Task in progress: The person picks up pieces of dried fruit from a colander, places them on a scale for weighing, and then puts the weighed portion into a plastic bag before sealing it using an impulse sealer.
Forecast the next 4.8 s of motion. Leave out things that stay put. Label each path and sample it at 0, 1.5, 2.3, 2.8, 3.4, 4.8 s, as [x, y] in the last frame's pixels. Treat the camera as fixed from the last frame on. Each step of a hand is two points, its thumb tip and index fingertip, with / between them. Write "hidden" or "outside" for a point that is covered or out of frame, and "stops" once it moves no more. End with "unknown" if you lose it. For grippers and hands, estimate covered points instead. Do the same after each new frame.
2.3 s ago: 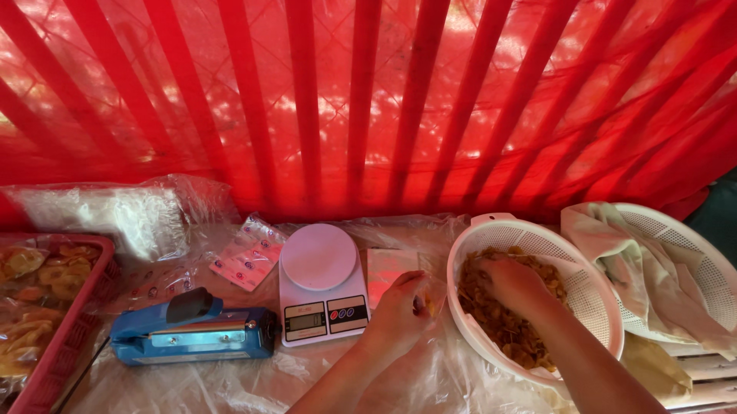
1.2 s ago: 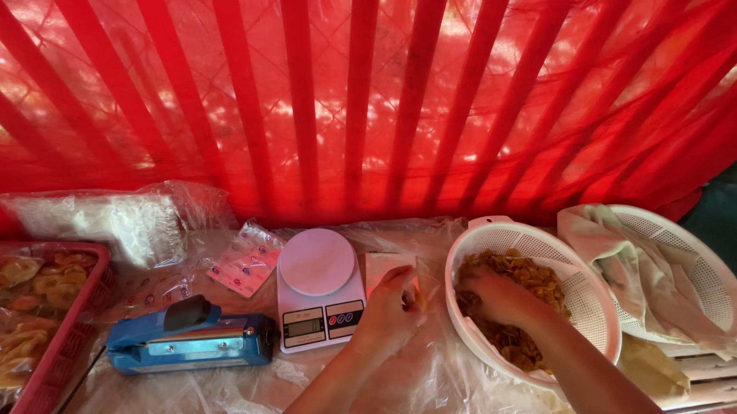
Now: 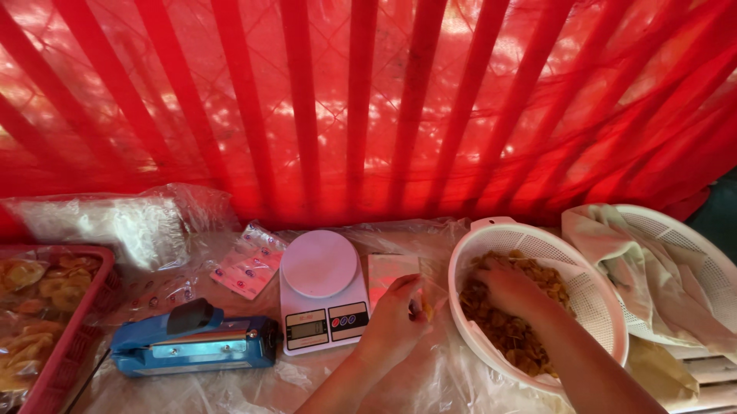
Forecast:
right hand: [489, 288]/[466, 275] [511, 354]/[494, 306] [514, 335]/[490, 297] [546, 292]/[537, 273] [530, 328]/[525, 315] [552, 302]/[552, 298]

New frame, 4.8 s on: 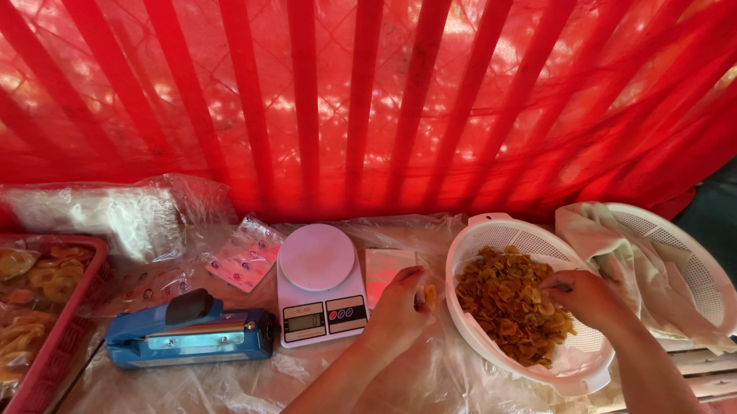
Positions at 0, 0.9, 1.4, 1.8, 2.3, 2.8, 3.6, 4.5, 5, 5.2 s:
small clear plastic bag with dried fruit: [426, 296] [429, 298] [434, 298] [422, 291] [415, 291] [417, 291] [411, 284] [429, 292] [416, 284] [417, 288]
left hand: [428, 310]/[425, 271] [430, 315]/[427, 274] [435, 314]/[432, 272] [425, 303]/[423, 264] [416, 308]/[413, 267] [417, 307]/[413, 269] [410, 296]/[410, 262] [428, 302]/[428, 266] [420, 301]/[415, 262] [420, 307]/[419, 268]
right hand: [544, 294]/[544, 291] [510, 318]/[514, 312] [459, 280]/[458, 270] [492, 307]/[482, 280] [527, 310]/[526, 286] [494, 276]/[483, 260] [499, 321]/[483, 300] [465, 285]/[455, 272] [493, 342]/[468, 308] [518, 308]/[500, 282]

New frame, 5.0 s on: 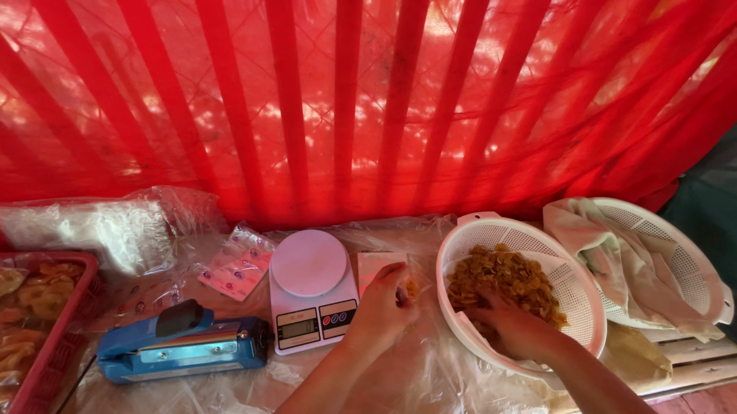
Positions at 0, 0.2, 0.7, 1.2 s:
right hand: [488, 345]/[463, 313] [512, 311]/[493, 285] [478, 336]/[460, 320] [497, 330]/[478, 307]

